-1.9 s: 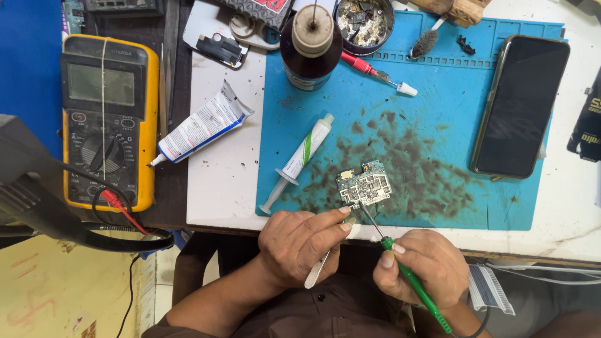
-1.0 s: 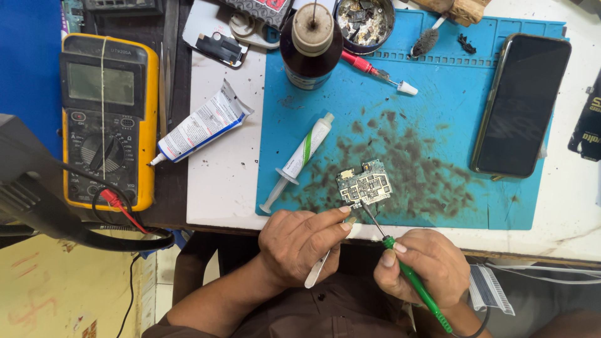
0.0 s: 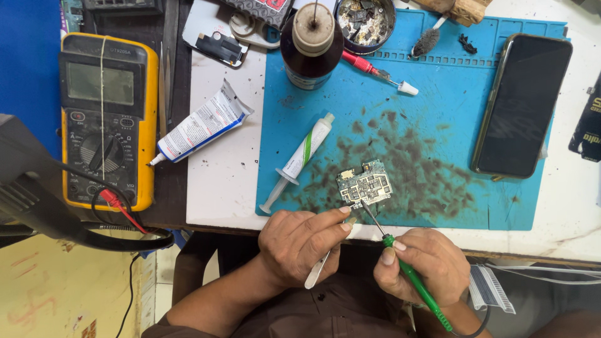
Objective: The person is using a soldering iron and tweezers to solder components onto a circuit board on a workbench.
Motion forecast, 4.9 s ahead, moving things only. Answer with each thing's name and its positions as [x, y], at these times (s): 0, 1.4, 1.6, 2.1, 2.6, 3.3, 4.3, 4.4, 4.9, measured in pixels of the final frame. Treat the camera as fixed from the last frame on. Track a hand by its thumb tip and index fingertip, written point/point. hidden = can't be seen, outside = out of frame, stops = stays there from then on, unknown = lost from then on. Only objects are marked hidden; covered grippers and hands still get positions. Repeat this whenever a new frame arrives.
green soldering iron: [407, 267] [406, 268] [406, 267] [407, 268] [408, 269] [408, 268] [416, 264] [410, 260] [390, 228]
small circuit board: [364, 185] [364, 185] [364, 185] [364, 185] [364, 185] [364, 185] [361, 185] [361, 187] [349, 188]
right hand: [389, 243]/[406, 242] [389, 244]/[404, 243] [388, 244]/[404, 242] [389, 244]/[404, 242] [390, 244]/[406, 242] [391, 243]/[407, 242] [396, 240]/[414, 238] [393, 242]/[410, 236] [373, 225]/[383, 205]

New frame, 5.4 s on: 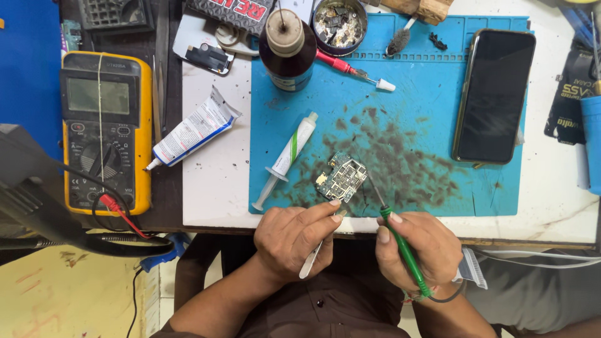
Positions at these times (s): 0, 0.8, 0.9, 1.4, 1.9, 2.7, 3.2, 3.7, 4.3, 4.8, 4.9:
green soldering iron: [398, 238] [395, 249] [396, 248] [394, 246] [397, 249] [400, 249] [402, 250] [399, 246] stops
right hand: [386, 225]/[395, 215] [379, 227]/[388, 227] stops

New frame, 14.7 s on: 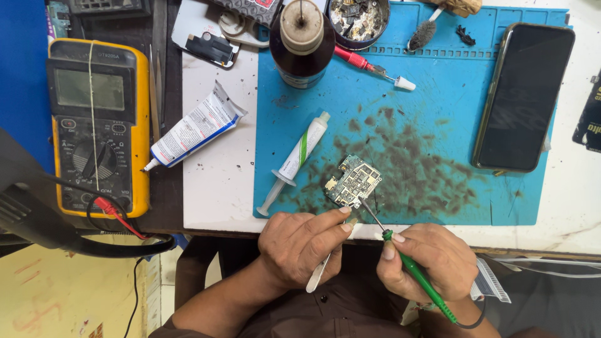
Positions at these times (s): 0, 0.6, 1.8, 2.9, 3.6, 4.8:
green soldering iron: [408, 260] [408, 260] [407, 260] [407, 261] [420, 250] [412, 263]
right hand: [391, 237]/[401, 235] [392, 237]/[401, 236] [391, 238]/[399, 237] [391, 238]/[400, 236] [399, 243]/[421, 237] [393, 240]/[406, 238]

